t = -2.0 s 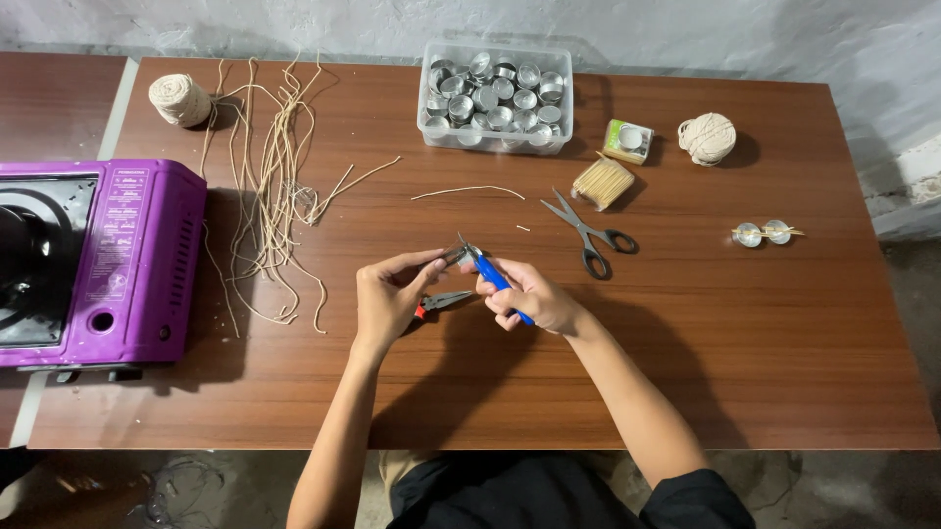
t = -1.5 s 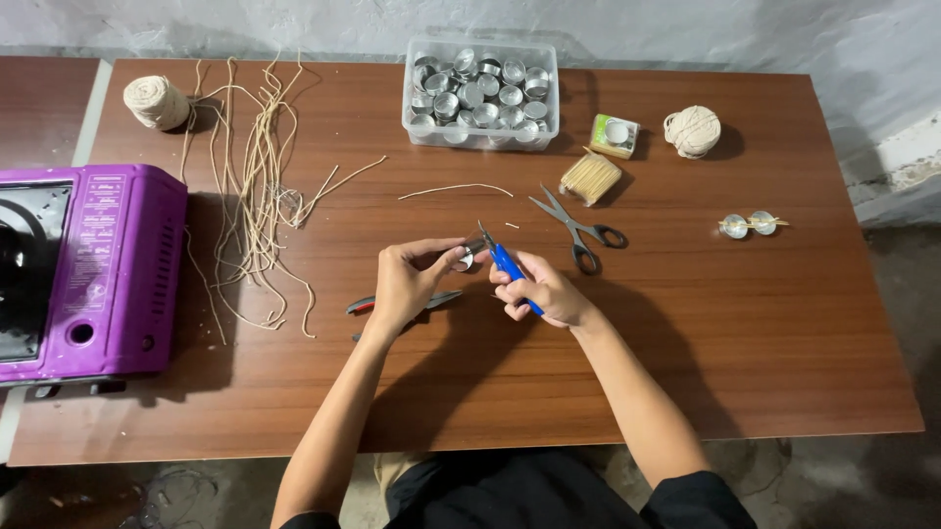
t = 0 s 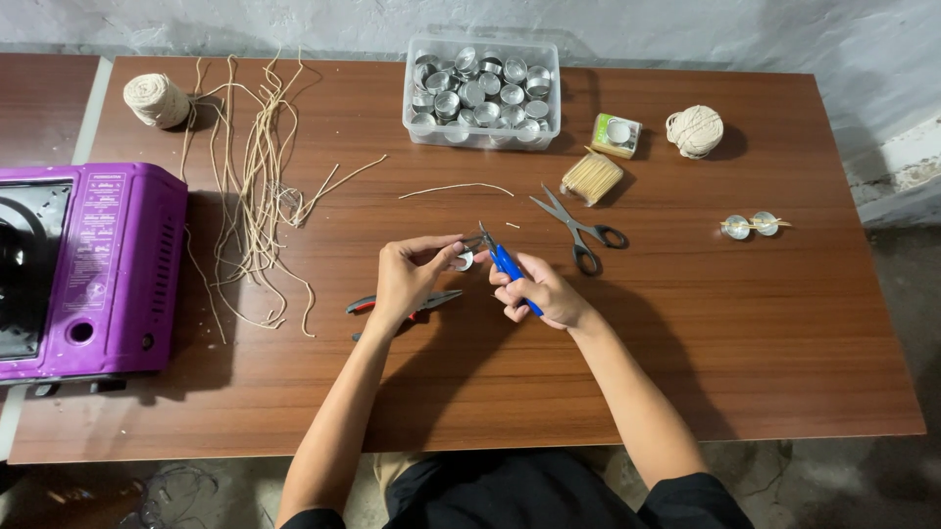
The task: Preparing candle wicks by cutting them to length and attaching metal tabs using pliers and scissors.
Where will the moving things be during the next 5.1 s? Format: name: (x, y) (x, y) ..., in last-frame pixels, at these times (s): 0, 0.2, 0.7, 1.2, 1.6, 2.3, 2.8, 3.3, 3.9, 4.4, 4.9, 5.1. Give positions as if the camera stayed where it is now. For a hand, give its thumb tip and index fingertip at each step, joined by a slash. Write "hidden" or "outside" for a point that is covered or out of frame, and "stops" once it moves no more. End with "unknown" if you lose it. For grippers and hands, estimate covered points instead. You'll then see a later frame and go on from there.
blue-handled wire cutters: (507, 267) (519, 263) (540, 263) (584, 262) (570, 269) (390, 311) (289, 336) (318, 335) (331, 333) stops
red and black needle-nose pliers: (416, 306) (416, 306) (416, 306) (416, 306) (416, 306) (416, 306) (397, 310) (379, 320) (388, 322) stops
small bundle of dark wire: (465, 244) (459, 245) (438, 242) (393, 244) (403, 243) (398, 245) (398, 245) (398, 245) (395, 233) (444, 220) (449, 236) (448, 243)
left hand: (468, 246)/(467, 231) (462, 245)/(463, 231) (439, 244)/(434, 229) (394, 246)/(392, 238) (397, 253)/(383, 235) (402, 309)/(402, 292) (288, 329)/(302, 326) (330, 318)/(330, 316) (389, 239)/(377, 236) (453, 226)/(443, 209) (453, 232)/(439, 204) (457, 237)/(449, 221)
right hand: (504, 291)/(493, 272) (516, 287)/(492, 255) (553, 275)/(513, 264) (573, 275)/(565, 233) (575, 244)/(560, 236) (458, 309)/(453, 278) (427, 323)/(415, 294) (393, 299)/(388, 301) (473, 267)/(467, 252) (462, 222)/(452, 220) (468, 220)/(470, 216) (473, 215)/(474, 215)

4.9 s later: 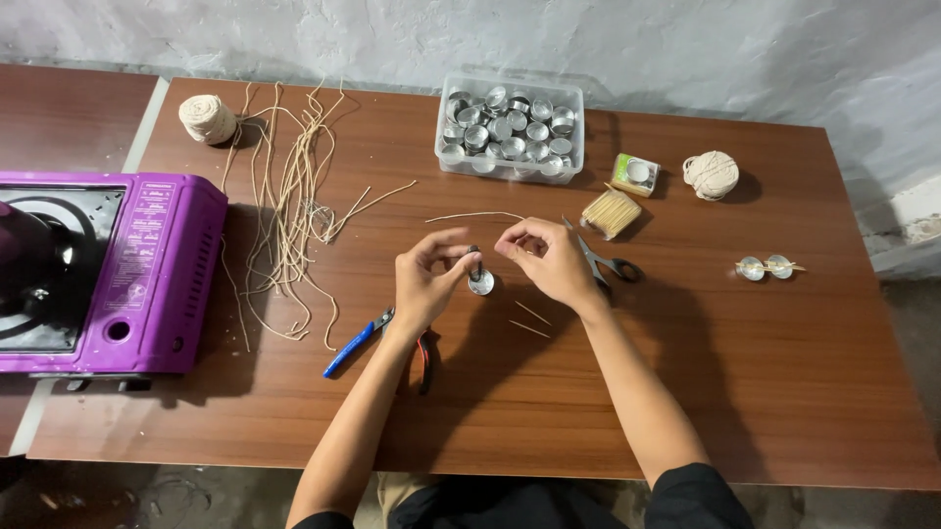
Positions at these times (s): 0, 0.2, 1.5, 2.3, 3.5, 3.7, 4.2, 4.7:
small bundle of dark wire: (475, 262) (473, 268) (476, 273) (416, 248) (409, 259) stops
pair of wooden toothpicks: (531, 320) (531, 320) (531, 320) (530, 318) (529, 321) (528, 319) (521, 312) (511, 298)
left hand: (479, 258)/(468, 231) (482, 263)/(475, 247) (484, 277)/(480, 264) (423, 248)/(413, 240) (470, 330)/(459, 277) (482, 313)/(459, 252) (484, 304)/(463, 265) (522, 300)/(518, 290)
right hand: (495, 247)/(497, 244) (500, 243)/(501, 243) (499, 248)/(503, 245) (535, 328)/(538, 310) (539, 331)/(544, 331) (540, 329)/(550, 332) (526, 328)/(539, 324) (512, 311)/(510, 315)

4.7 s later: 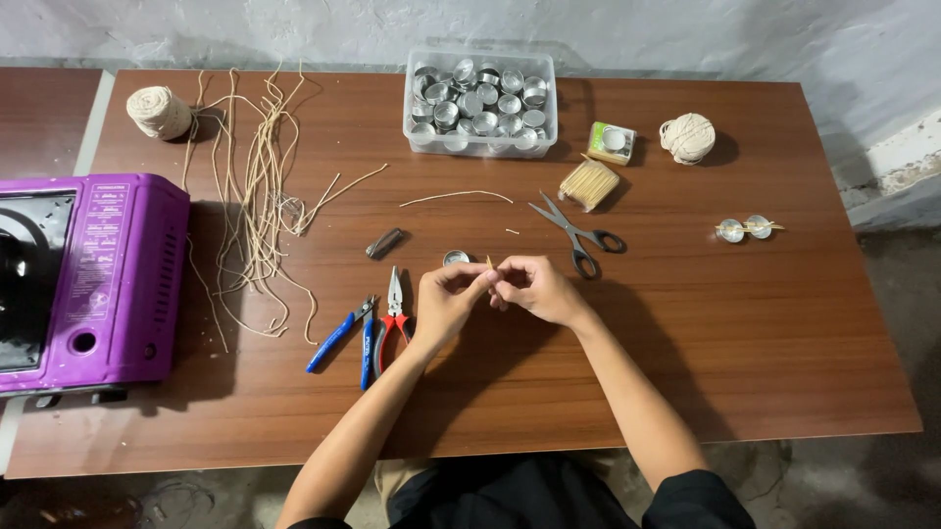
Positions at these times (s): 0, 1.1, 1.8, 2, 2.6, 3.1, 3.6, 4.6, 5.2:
pair of wooden toothpicks: (491, 275) (491, 283) (456, 266) (456, 268) (462, 269) (471, 278) stops
left hand: (503, 276)/(498, 267) (500, 280)/(496, 270) (454, 253)/(456, 252) (457, 254)/(458, 252) (468, 260)/(469, 256) (477, 266)/(473, 256) (486, 274)/(483, 266) (484, 283)/(485, 275) (482, 279)/(465, 247)
right hand: (493, 288)/(491, 292) (487, 287)/(488, 283) (490, 258)/(501, 261) (490, 260)/(505, 260) (504, 266)/(515, 264) (498, 284)/(507, 280) (504, 287)/(514, 280) (492, 276)/(477, 279) (488, 274)/(473, 270)

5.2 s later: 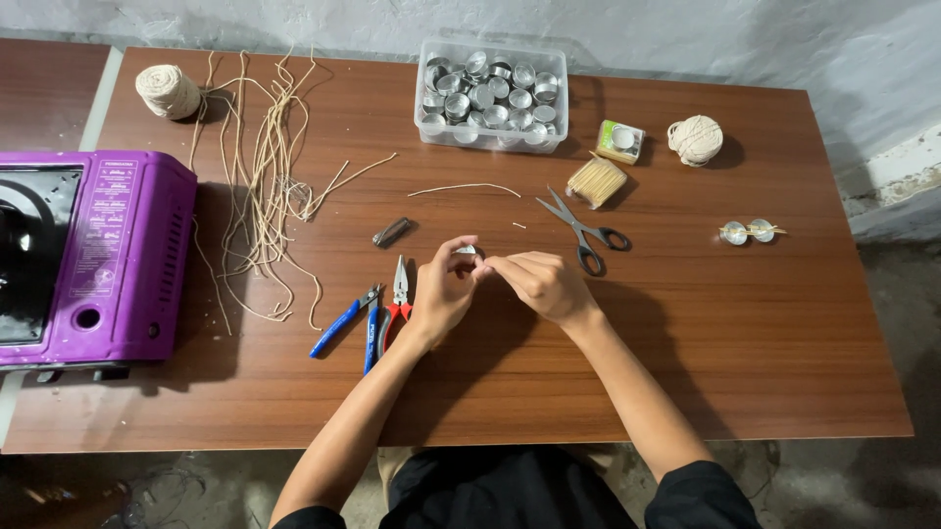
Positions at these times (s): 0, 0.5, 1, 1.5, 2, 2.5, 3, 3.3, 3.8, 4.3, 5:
left hand: (488, 270)/(473, 237) (493, 276)/(479, 248) (495, 277)/(480, 251) (502, 285)/(491, 252) (498, 271)/(483, 241) (487, 267)/(481, 254) (496, 270)/(489, 253) (495, 267)/(485, 256) (496, 268)/(491, 263) (491, 264)/(479, 254) (493, 265)/(482, 257)
right hand: (496, 264)/(481, 259) (499, 272)/(487, 261) (501, 274)/(495, 270) (504, 281)/(501, 280) (507, 265)/(504, 269) (509, 266)/(505, 260) (507, 262)/(505, 264) (498, 264)/(500, 262) (500, 267)/(502, 269) (494, 265)/(491, 264) (492, 266)/(490, 263)

